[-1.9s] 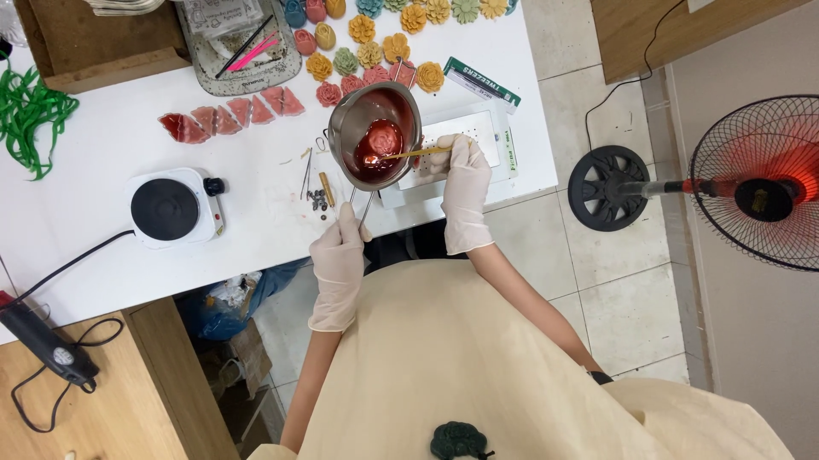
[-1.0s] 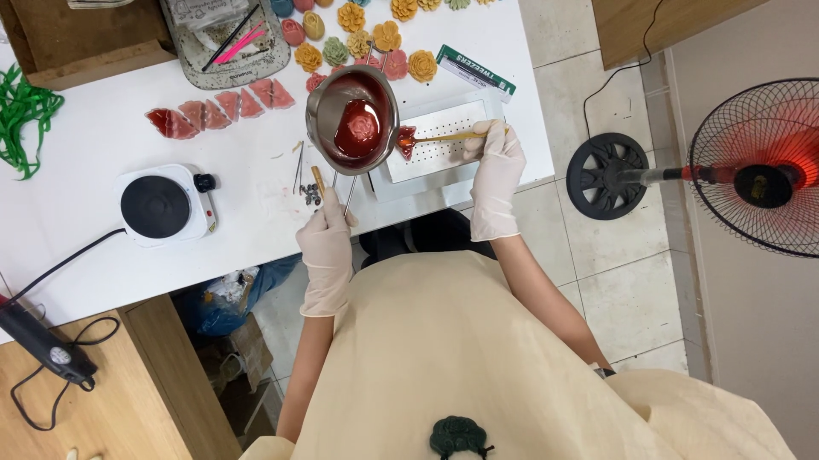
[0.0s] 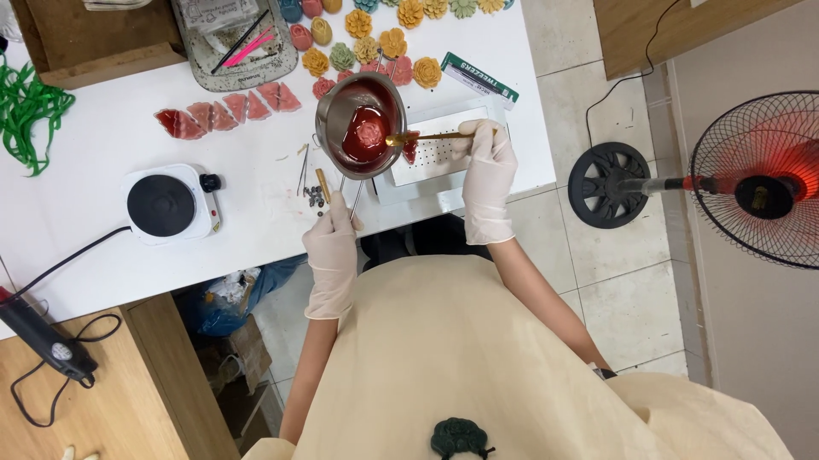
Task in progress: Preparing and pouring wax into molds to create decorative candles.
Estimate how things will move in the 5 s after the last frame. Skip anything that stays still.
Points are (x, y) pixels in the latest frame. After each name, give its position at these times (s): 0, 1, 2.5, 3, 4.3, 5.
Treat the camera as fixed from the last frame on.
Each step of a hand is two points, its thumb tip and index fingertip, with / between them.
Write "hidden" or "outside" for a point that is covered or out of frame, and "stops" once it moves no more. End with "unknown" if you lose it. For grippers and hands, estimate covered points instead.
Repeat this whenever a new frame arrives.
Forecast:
small gold spoon: (427, 137) (432, 138) (403, 152) (409, 146) (450, 140) (425, 146)
right hand: (483, 126)/(465, 132) (487, 124)/(468, 131) (448, 144)/(430, 147) (456, 131)/(437, 139) (504, 135)/(484, 141) (474, 144)/(457, 145)

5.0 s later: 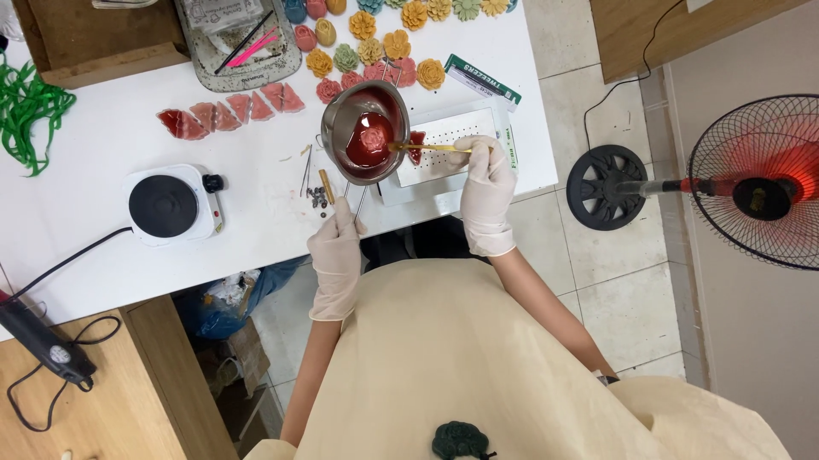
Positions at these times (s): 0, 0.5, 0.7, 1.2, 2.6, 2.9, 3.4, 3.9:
small gold spoon: (427, 147) (417, 148) (407, 152) (429, 141) (435, 147) (402, 150) (413, 148) (428, 142)
right hand: (477, 145)/(460, 146) (462, 139)/(443, 143) (461, 138)/(441, 144) (485, 129)/(464, 136) (468, 153)/(461, 152) (449, 145)/(433, 147) (457, 134)/(438, 140) (484, 130)/(465, 135)

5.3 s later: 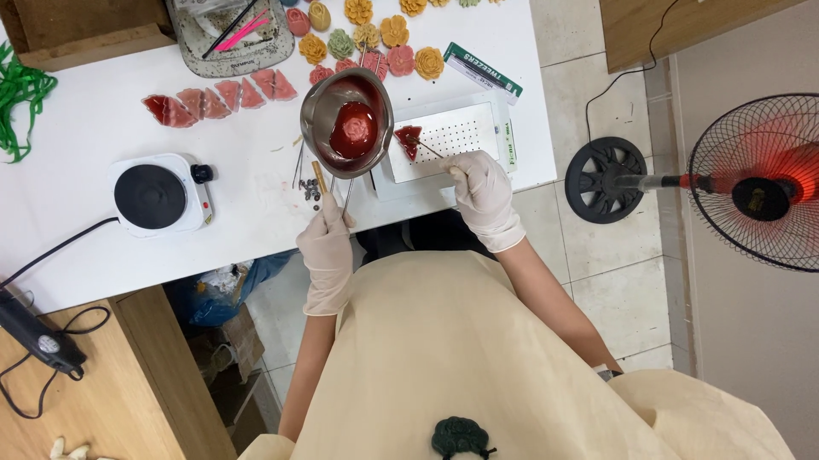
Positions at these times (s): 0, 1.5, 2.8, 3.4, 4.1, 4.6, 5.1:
steel melting pot with wire handle: (347, 123) (357, 126) (344, 128) (326, 146) (179, 281) (84, 236) (74, 233)
small gold spoon: (433, 151) (416, 133) (434, 136) (345, 164) (111, 200) stops
triangular mold with red wax: (408, 141) (408, 141) (408, 141) (408, 141) (370, 184) (331, 172) (306, 181)
left hand: (333, 200)/(347, 220) (344, 204)/(361, 229) (334, 202)/(353, 226) (322, 221)/(356, 248) (223, 321)/(267, 314) (130, 280)/(173, 275) (127, 279)/(171, 275)
right hand: (452, 163)/(454, 163) (473, 120)/(453, 127) (460, 143)/(456, 145) (383, 168)/(370, 165) (396, 194)/(388, 139) (374, 185)/(347, 128) (355, 179)/(313, 165)

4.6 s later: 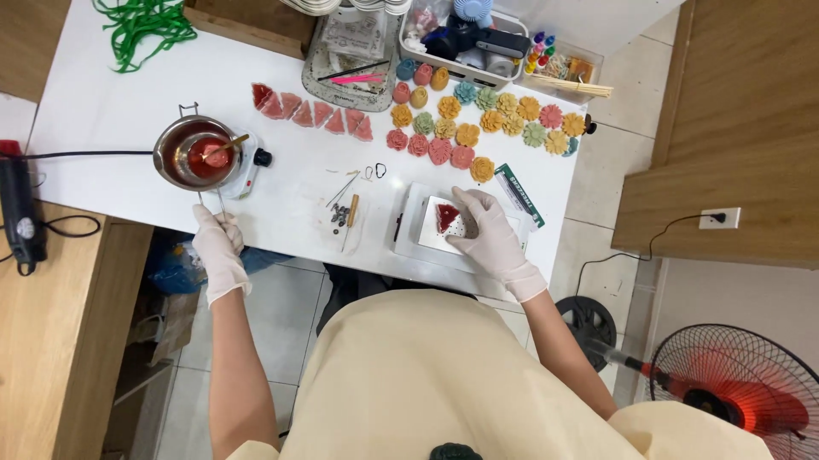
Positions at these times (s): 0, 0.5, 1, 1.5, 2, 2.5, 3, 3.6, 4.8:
steel melting pot with wire handle: (198, 153) (188, 145) (193, 138) (210, 139) stops
triangular mold with red wax: (447, 217) (433, 216) (444, 217) (460, 217) (464, 220) (466, 215) (460, 217) stops
left hand: (195, 205)/(230, 221) (190, 203)/(225, 220) (187, 195)/(230, 206) (142, 227)/(130, 229) (346, 219)/(340, 204) (434, 231)/(433, 215) (438, 220)/(438, 202) (441, 207)/(448, 200) (381, 224)/(381, 213)
right hand: (450, 242)/(458, 190) (439, 230)/(415, 201) (445, 231)/(432, 199) (457, 237)/(456, 200) (463, 244)/(468, 204) (464, 244)/(475, 202) (466, 250)/(473, 214) (458, 241)/(472, 192) (459, 238)/(464, 190)

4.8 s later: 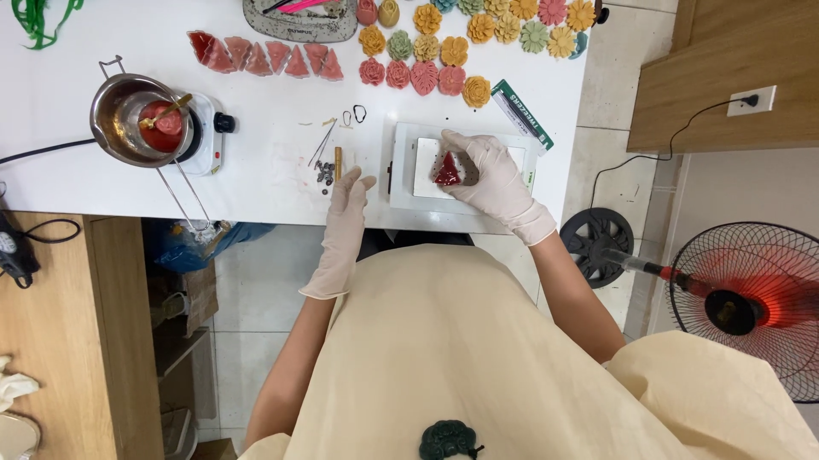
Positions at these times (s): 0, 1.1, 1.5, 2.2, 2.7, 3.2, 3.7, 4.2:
triangular mold with red wax: (447, 170) (264, 89) (188, 57) (187, 42) (182, 55) stops
left hand: (359, 185)/(360, 171) (232, 300)/(231, 285) (175, 329)/(179, 323) (158, 293)/(147, 287) (169, 278)/(154, 270) (185, 283)/(165, 276) (194, 307)/(177, 303) (196, 308)/(179, 305)
right hand: (447, 190)/(446, 136) (273, 112)/(239, 43) (195, 81)/(154, 18) (185, 65)/(158, 3) (192, 59)/outside (208, 73)/(186, 5) (201, 63)/(191, 18) (204, 62)/(184, 9)

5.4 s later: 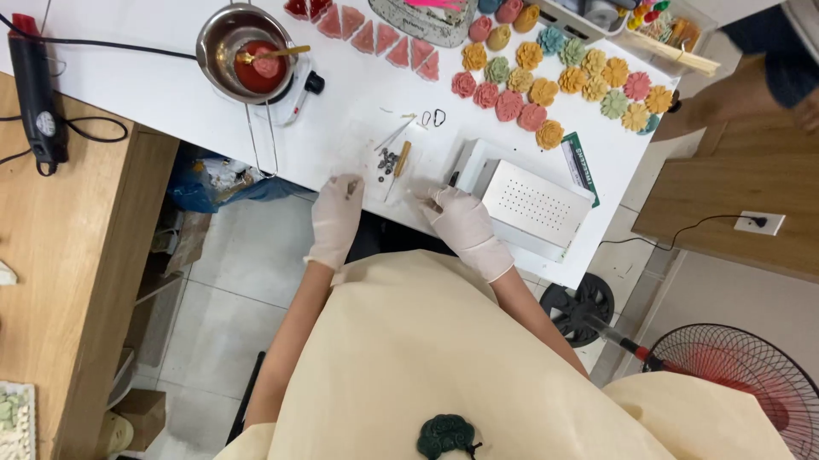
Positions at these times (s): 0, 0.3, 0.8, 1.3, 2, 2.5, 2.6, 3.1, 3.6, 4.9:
metal tweezers: (394, 133) (394, 133) (387, 132) (390, 112) outside outside (232, 2) (254, 1) (271, 4) (282, 19)
left hand: (359, 185)/(356, 183) (367, 165)/(364, 161) (378, 141)/(370, 144) (371, 133)/(373, 137) (202, 36)/(211, 38) (205, 29)/(192, 20) (207, 31)/(193, 21) (215, 42)/(207, 31) (206, 33)/(205, 18) (205, 12)/(232, 37)
right hand: (424, 206)/(425, 197) (441, 210)/(436, 198) (444, 185)/(441, 169) (427, 146)/(428, 126) outside (215, 6)/(222, 6) (219, 8)/(227, 10) (234, 10)/(240, 16) outside/(251, 10) (272, 7)/(258, 13)

